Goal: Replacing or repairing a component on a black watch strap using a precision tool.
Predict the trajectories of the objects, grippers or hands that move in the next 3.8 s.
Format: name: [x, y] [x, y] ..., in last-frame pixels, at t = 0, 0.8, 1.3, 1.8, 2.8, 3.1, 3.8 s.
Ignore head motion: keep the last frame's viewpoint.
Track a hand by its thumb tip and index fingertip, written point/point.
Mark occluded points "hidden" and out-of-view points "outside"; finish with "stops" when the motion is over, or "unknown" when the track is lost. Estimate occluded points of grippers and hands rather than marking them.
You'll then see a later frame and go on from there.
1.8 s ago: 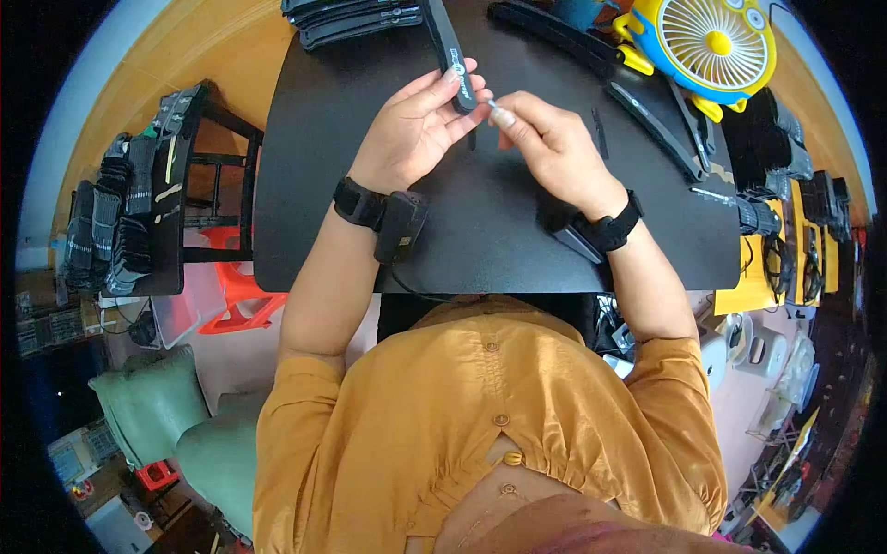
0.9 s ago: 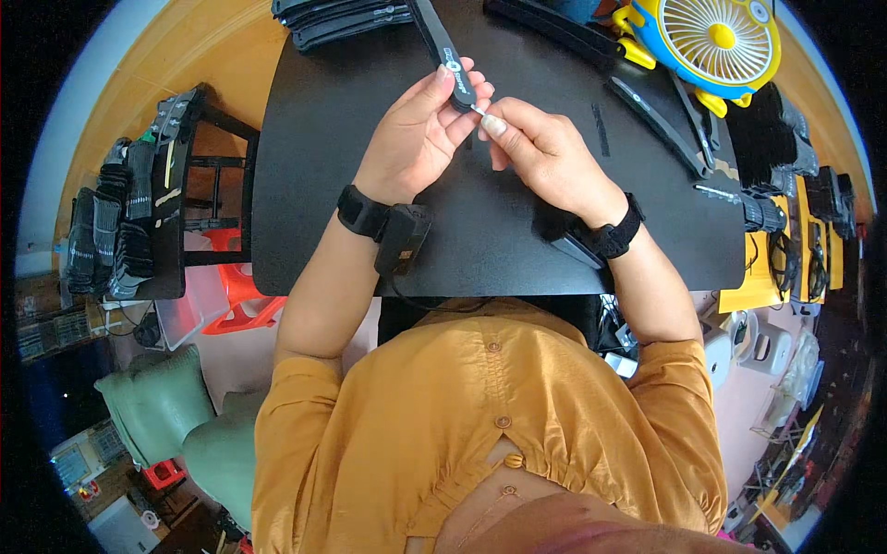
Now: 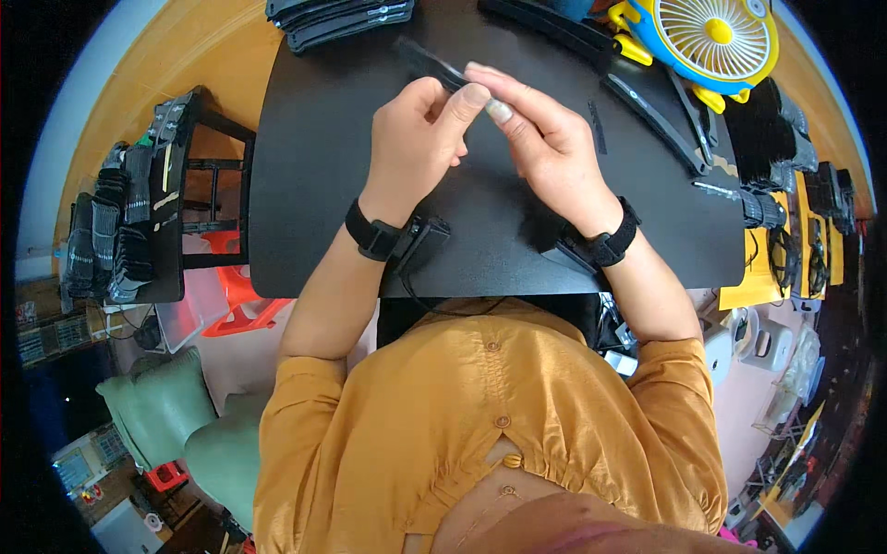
bundle of black straps: [437, 66] [479, 80] [466, 74] [466, 82] [478, 74] [441, 62] [442, 48]
yellow-handled screwdriver: hidden [596, 119] [540, 109] [535, 102] [558, 105] [543, 112] [540, 123]
left hand: [472, 94]/[460, 115] [478, 120]/[468, 154] [468, 106]/[468, 140] [486, 114]/[480, 149] [487, 115]/[506, 111] [462, 99]/[474, 86] [450, 78]/[471, 69]
right hand: [500, 110]/[481, 74] [610, 47]/[583, 25] [495, 114]/[486, 84] [504, 102]/[499, 88] [528, 85]/[511, 88] [507, 97]/[499, 100] [523, 79]/[502, 89]

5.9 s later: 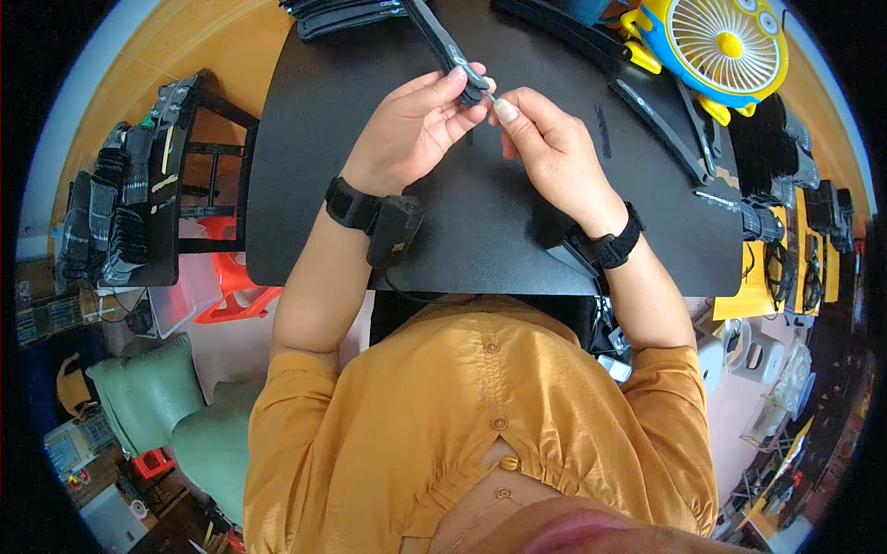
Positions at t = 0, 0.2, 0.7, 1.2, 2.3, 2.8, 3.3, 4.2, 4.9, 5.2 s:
bundle of black straps: [442, 46] [442, 45] [441, 45] [444, 50] [441, 48] [463, 48] [470, 45] [469, 49] [478, 56] [542, 52]
yellow-handled screwdriver: [495, 101] [495, 101] [495, 100] [492, 103] hidden hidden [545, 145] [490, 103] [543, 119] [563, 126]
left hand: [450, 73]/[480, 71] [450, 73]/[478, 73] [453, 74]/[479, 74] [458, 80]/[479, 82] [465, 74]/[487, 95] [488, 90]/[477, 117] [473, 91]/[474, 123] [463, 87]/[474, 119] [460, 82]/[476, 116] [526, 137]/[517, 168]
right hand: [501, 109]/[496, 120] [502, 108]/[497, 119] [503, 107]/[498, 121] [502, 114]/[482, 82] [500, 110]/[480, 85] [506, 111]/[488, 81] [519, 100]/[497, 76] [500, 116]/[482, 85] [514, 97]/[498, 69] [538, 84]/[525, 73]

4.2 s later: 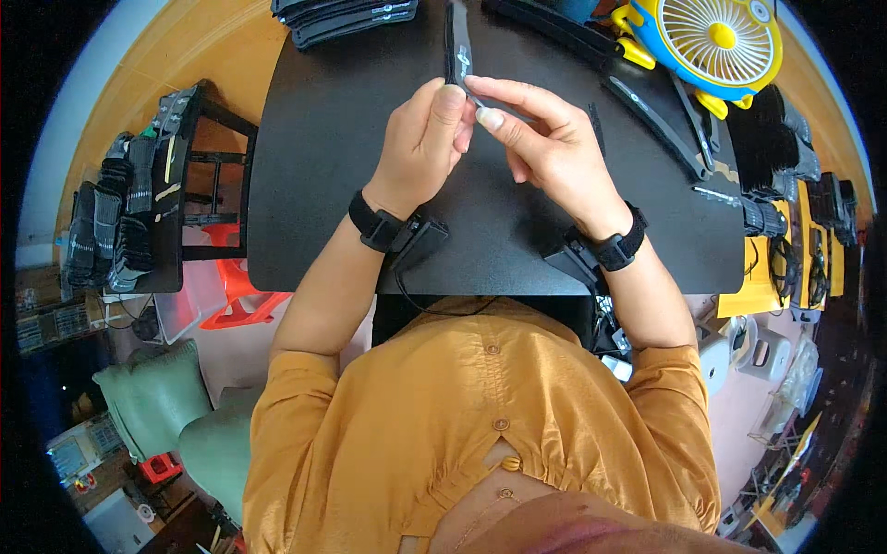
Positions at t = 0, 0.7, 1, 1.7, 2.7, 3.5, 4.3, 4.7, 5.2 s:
bundle of black straps: [457, 53] [466, 59] [530, 52] [531, 53] [435, 42] [443, 58] [443, 66] [443, 72] [449, 66]
yellow-handled screwdriver: [480, 105] [533, 119] [554, 126] [546, 135] hidden [484, 108] [481, 109] [484, 106] [489, 102]
left hand: [453, 90]/[466, 121] [449, 86]/[466, 119] [515, 138]/[508, 169] outside [448, 79]/[478, 79] [437, 77]/[470, 79] [444, 81]/[473, 90] [480, 90]/[463, 124] [460, 87]/[459, 119]
right hand: [490, 117]/[471, 88] [502, 99]/[487, 71] [527, 84]/[514, 74] [516, 92]/[503, 81] [511, 93]/[490, 92] [495, 118]/[489, 117] [497, 127]/[470, 88] [502, 116]/[479, 84] [501, 118]/[479, 86]

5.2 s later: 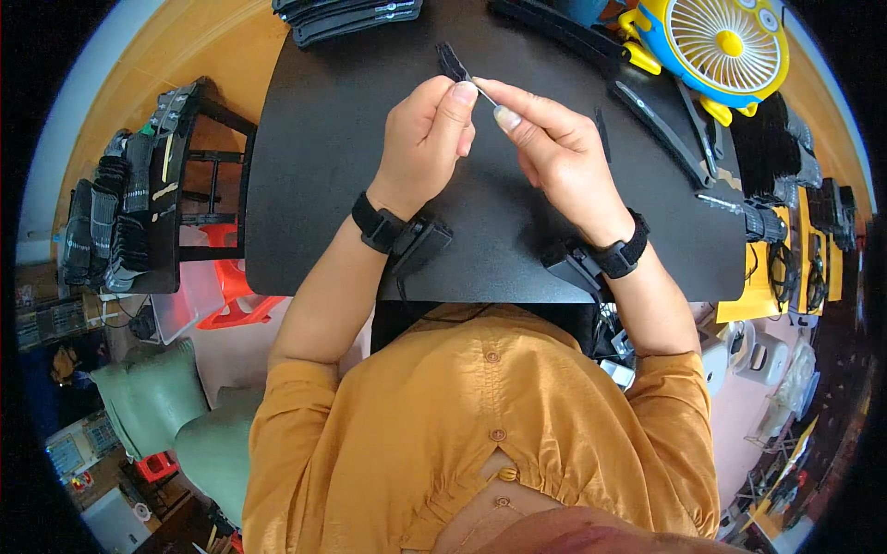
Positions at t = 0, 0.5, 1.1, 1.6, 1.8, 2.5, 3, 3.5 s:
bundle of black straps: [455, 68] [474, 75] [475, 75] [488, 71] [509, 82] [517, 113] [494, 108] [373, 137]
yellow-handled screwdriver: [495, 105] [544, 119] [557, 113] [560, 117] [585, 104] [597, 94] [560, 120] [684, 146]
single black strap with white logo: hidden hidden hidden hidden [542, 77] [543, 92] [525, 92] [615, 143]
left hand: [465, 89]/[463, 123] [472, 98]/[473, 132] [493, 115]/[479, 145] [493, 122]/[485, 151] [503, 134]/[498, 152] [534, 149]/[535, 139] [508, 139]/[519, 132] [402, 130]/[431, 137]
right hand: [506, 123]/[485, 89] [497, 112]/[499, 80] [516, 102]/[514, 101] [514, 100]/[517, 81] [536, 90]/[538, 93] [559, 73]/[549, 85] [539, 82]/[529, 90] [712, 93]/[696, 103]

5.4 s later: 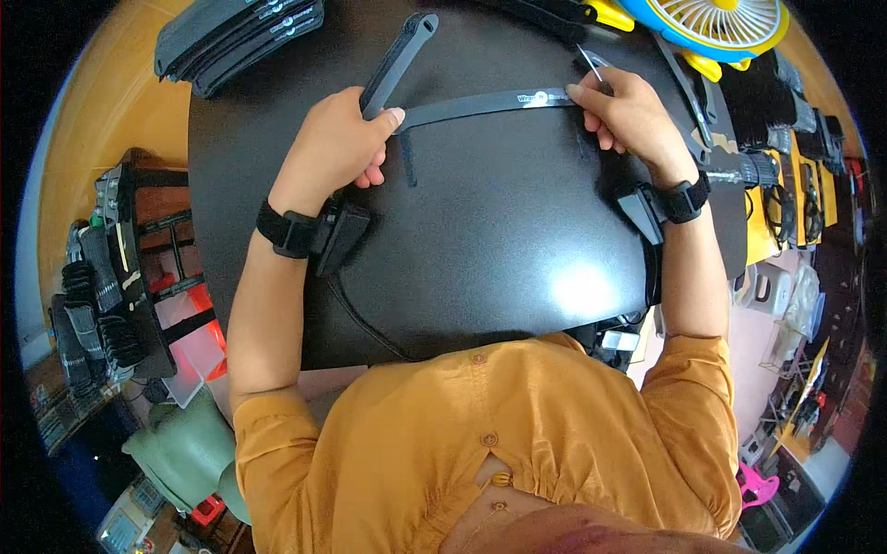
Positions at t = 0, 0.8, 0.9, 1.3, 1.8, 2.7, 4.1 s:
bundle of black straps: [381, 91] [452, 112] [483, 130] [473, 85] [396, 85] [377, 85] [391, 100]
yellow-handled screwdriver: [604, 86] [550, 98] [556, 100] [553, 76] [527, 156] [460, 151] [461, 142]
single black strap with white logo: [482, 104] [484, 114] [485, 116] [487, 125] stops
left hand: [401, 113]/[382, 127] [478, 126]/[471, 138] [508, 151]/[514, 160] [452, 139]/[490, 138] [424, 118]/[451, 115] [375, 102]/[419, 97] [418, 116]/[436, 156]
right hand: [575, 91]/[578, 100] [483, 114]/[491, 108] [492, 84]/[492, 102] [521, 68]/[508, 75] [463, 174]/[478, 144] [472, 167]/[467, 165] [479, 163]/[445, 121]

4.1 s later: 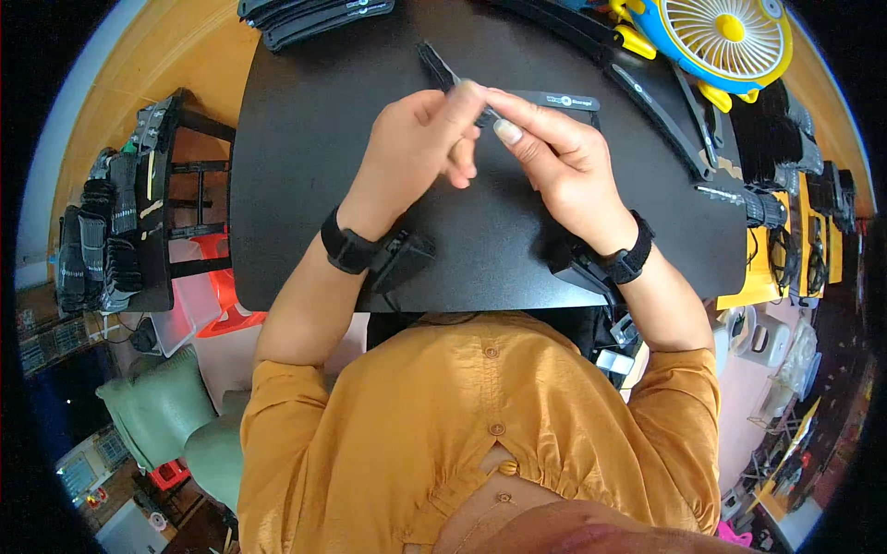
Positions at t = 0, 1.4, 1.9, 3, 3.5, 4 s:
bundle of black straps: [443, 73] [487, 98] [489, 115] [296, 148] [428, 132] [412, 74]
yellow-handled screwdriver: [495, 115] [531, 130] [598, 129] [751, 176] [671, 144] [633, 108]
single black strap with white logo: hidden [489, 125] [527, 104] [690, 107] [556, 130] [511, 93]
left hand: [464, 88]/[471, 128] [491, 159]/[507, 120] [472, 170]/[488, 144] [322, 153]/[329, 199] [462, 177]/[478, 174] [446, 88]/[436, 93]
right hand: [508, 135]/[485, 95] [494, 124]/[483, 133] [608, 55]/[591, 63] [810, 132]/[798, 137] [717, 86]/[672, 85] [596, 88]/[591, 82]

